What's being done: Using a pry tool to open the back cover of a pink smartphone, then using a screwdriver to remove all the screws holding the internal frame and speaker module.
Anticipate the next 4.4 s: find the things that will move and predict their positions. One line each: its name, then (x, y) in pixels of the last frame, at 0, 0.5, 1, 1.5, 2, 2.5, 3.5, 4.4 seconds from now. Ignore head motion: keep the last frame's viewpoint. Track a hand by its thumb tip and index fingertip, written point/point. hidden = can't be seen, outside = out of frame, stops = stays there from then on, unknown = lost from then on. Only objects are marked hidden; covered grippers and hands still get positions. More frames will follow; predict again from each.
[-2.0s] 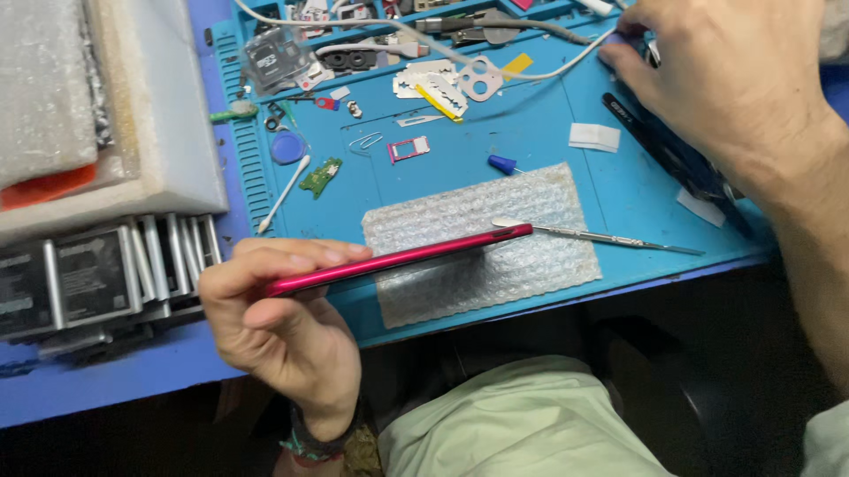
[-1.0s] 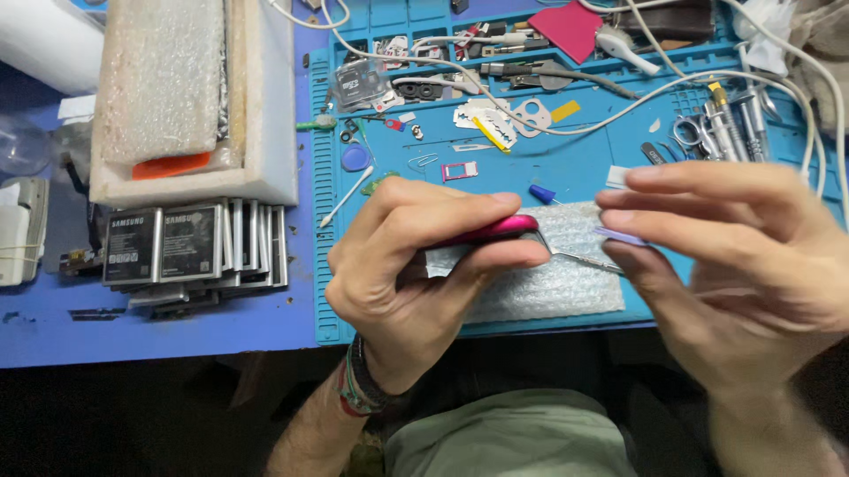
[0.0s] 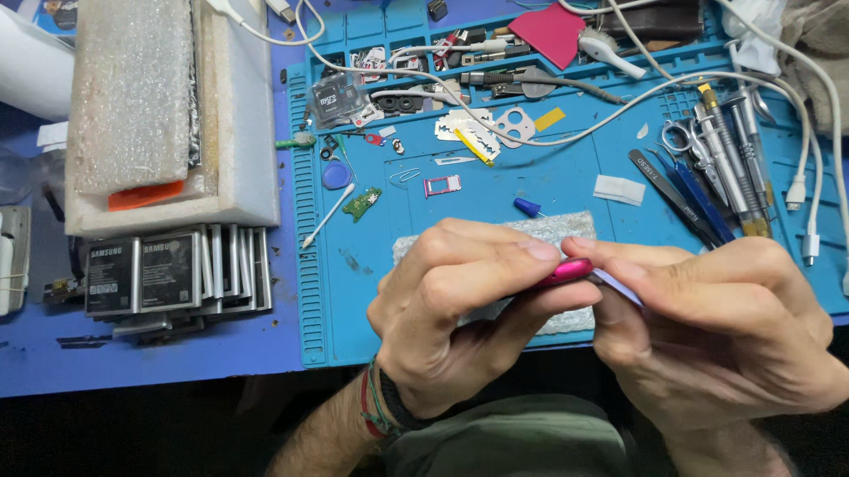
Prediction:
pink smartphone: (547, 274) (526, 295) (566, 295) (580, 302) (576, 313) (525, 324) (579, 283) (485, 285)
small purple plastic pry pick: (618, 286) (627, 295) (636, 310) (647, 316) (630, 328) (621, 323) (644, 282) (578, 294)
left hand: (594, 294)/(535, 267) (577, 270)/(541, 285) (579, 283)/(554, 300) (586, 294)/(564, 309) (582, 303)/(568, 318) (513, 343)/(498, 276) (603, 315)/(529, 231) (545, 290)/(516, 270)
right hand: (600, 235)/(619, 282) (596, 274)/(619, 290) (602, 281)/(640, 310) (615, 296)/(628, 304) (600, 307)/(653, 317) (637, 292)/(639, 314) (651, 278)/(661, 292) (569, 288)/(582, 282)

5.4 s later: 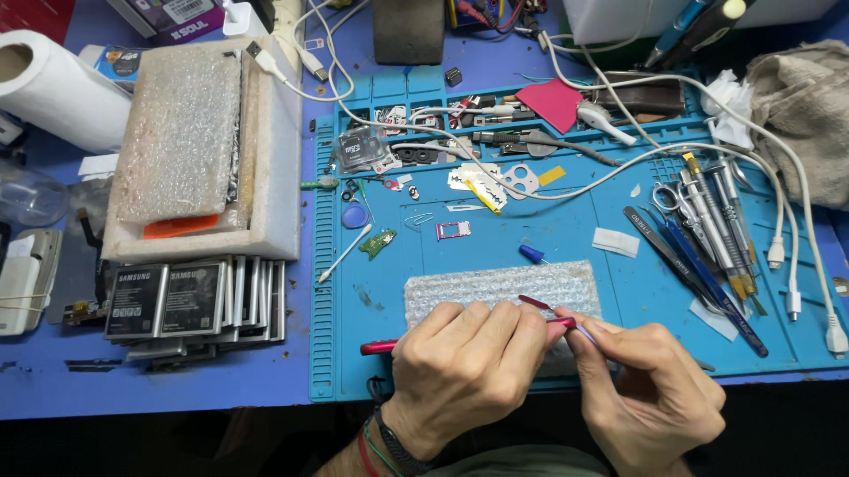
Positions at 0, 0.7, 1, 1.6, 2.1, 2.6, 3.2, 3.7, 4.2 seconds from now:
pink smartphone: (471, 337) (472, 338) (469, 338) (461, 345) (450, 334) (437, 330) (440, 330) (503, 328) (485, 344)
small purple plastic pry pick: (585, 333) (587, 336) (579, 329) (570, 329) (563, 328) hidden hidden hidden hidden
left hand: (571, 326)/(518, 340) (571, 328)/(533, 320) (569, 327)/(528, 319) (557, 326)/(528, 329) (522, 343)/(476, 318) (459, 314)/(477, 316) (476, 344)/(432, 309) (509, 341)/(482, 324) (473, 335)/(475, 335)
right hand: (577, 322)/(589, 334) (572, 329)/(585, 336) (567, 327)/(584, 334) (603, 353)/(565, 338) (573, 316)/(579, 320) (539, 339)/(524, 322) (523, 335)/(499, 331) (601, 330)/(576, 327) (522, 364)/(500, 348)

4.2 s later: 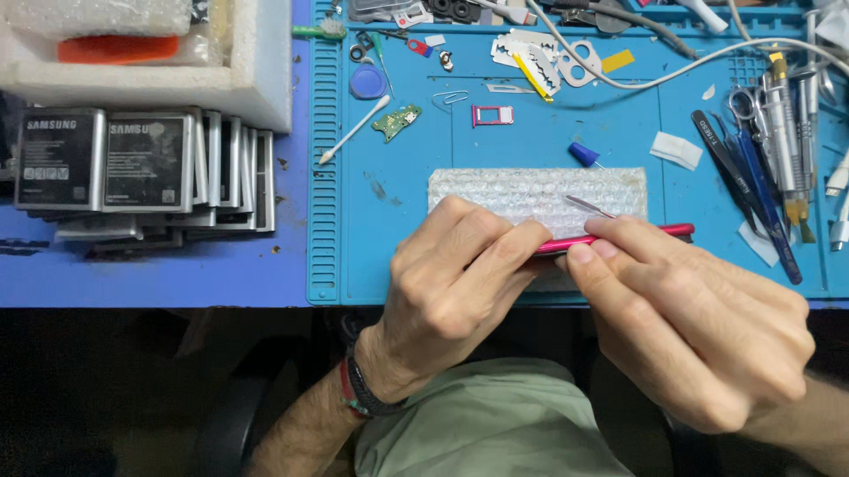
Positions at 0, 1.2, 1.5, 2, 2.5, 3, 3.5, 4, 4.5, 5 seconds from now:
pink smartphone: (557, 246) (540, 248) (554, 243) (563, 247) (581, 256) (532, 257) (525, 256) (553, 250) (606, 184) (574, 149)
left hand: (544, 235)/(544, 235) (507, 245)/(490, 260) (486, 242)/(486, 263) (511, 295)/(502, 259) (539, 258)/(528, 262) (483, 247)/(504, 237) (575, 334)/(558, 258) (610, 284)/(597, 202) (661, 283)/(688, 265) (605, 208)/(524, 71)
right hand: (616, 270)/(582, 251) (520, 289)/(496, 268) (500, 308)/(468, 271) (540, 341)/(500, 300) (690, 184)/(701, 186) (597, 345)/(624, 231) (578, 329)/(615, 224) (589, 327)/(658, 219) (683, 282)/(593, 187) (559, 266)/(584, 155)

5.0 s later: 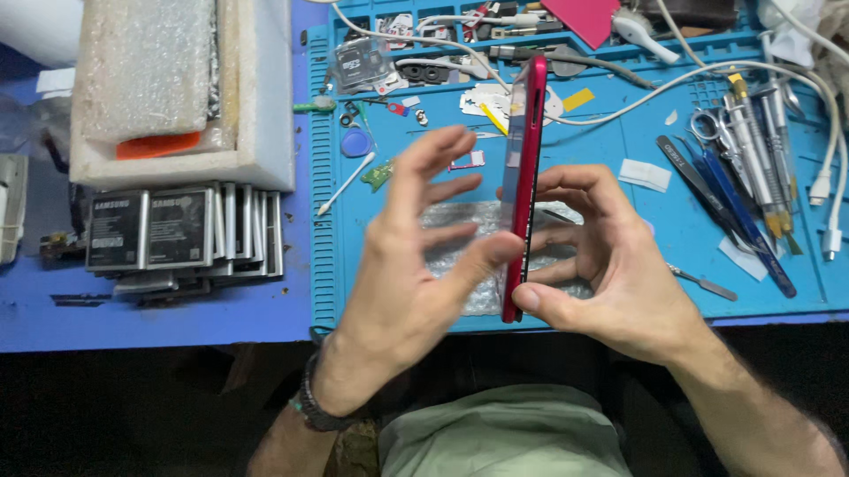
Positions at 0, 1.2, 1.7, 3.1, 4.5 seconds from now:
pink smartphone: (523, 188) (487, 191) (478, 195) (485, 185) (503, 180)
small purple plastic pry pick: hidden (641, 227) (653, 211) hidden (599, 205)
left hand: (517, 245)/(459, 133) (523, 244)/(453, 63) (514, 235)/(437, 77) (537, 224)/(470, 58) (551, 246)/(482, 79)
right hand: (517, 293)/(537, 191) (627, 229)/(646, 195) (650, 210)/(658, 203) (527, 179)/(539, 135) (605, 214)/(616, 185)

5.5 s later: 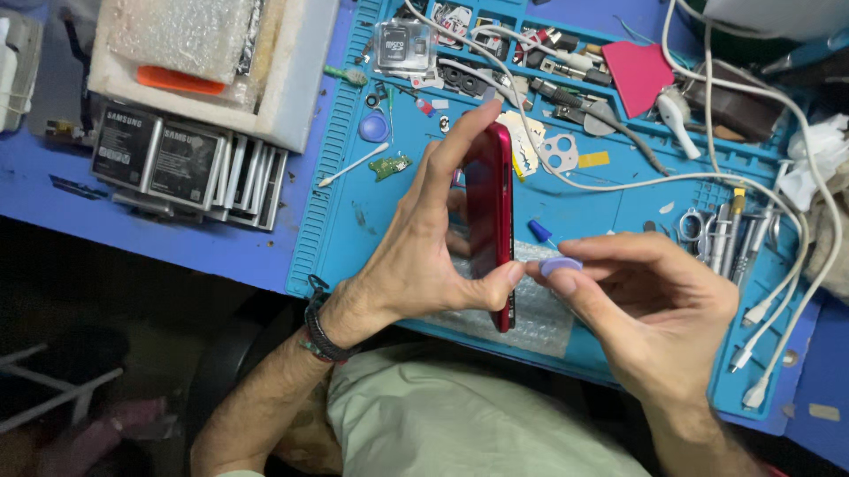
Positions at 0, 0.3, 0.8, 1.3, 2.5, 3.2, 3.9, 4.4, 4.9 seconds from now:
pink smartphone: (491, 223) (481, 218) (489, 212) (487, 216) (501, 231) (512, 234) (529, 265) (542, 291) (527, 264)
small purple plastic pry pick: (560, 266) (536, 250) (547, 250) (544, 235) (573, 176) (615, 244) (611, 277) (574, 243) (676, 170)
left hand: (516, 273)/(490, 111) (506, 262)/(488, 105) (522, 272)/(514, 105) (517, 272)/(517, 107) (530, 290)/(538, 132) (528, 287)/(570, 207) (507, 291)/(579, 259) (518, 275)/(533, 205) (510, 304)/(495, 156)
right hand: (553, 271)/(570, 245) (533, 251)/(553, 240) (543, 250)/(563, 238) (542, 235)/(559, 226) (574, 166)/(595, 173) (613, 241)/(640, 229) (606, 272)/(629, 261) (575, 232)/(594, 231) (674, 159)/(689, 146)

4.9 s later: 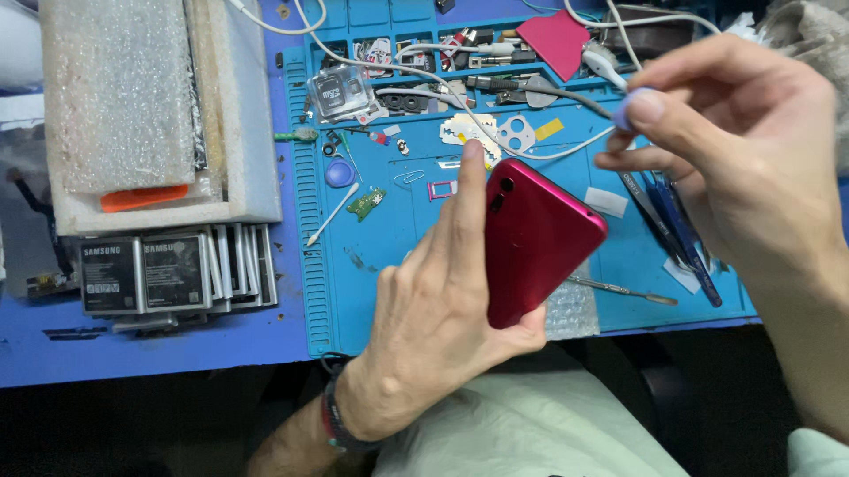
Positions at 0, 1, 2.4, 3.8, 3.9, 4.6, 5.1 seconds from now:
pink smartphone: (533, 244) (497, 275) (482, 272) (457, 262) (461, 264) (513, 289) (508, 312)
left hand: (531, 287)/(467, 156) (519, 304)/(498, 154) (449, 297)/(430, 163) (488, 295)/(390, 195) (487, 290)/(389, 200) (380, 319)/(335, 238) (501, 289)/(531, 260)
right hand: (628, 101)/(635, 85) (520, 256)/(503, 185) (530, 245)/(495, 195) (502, 292)/(502, 289) (506, 288)/(495, 285) (560, 303)/(550, 299) (534, 312)/(516, 313)

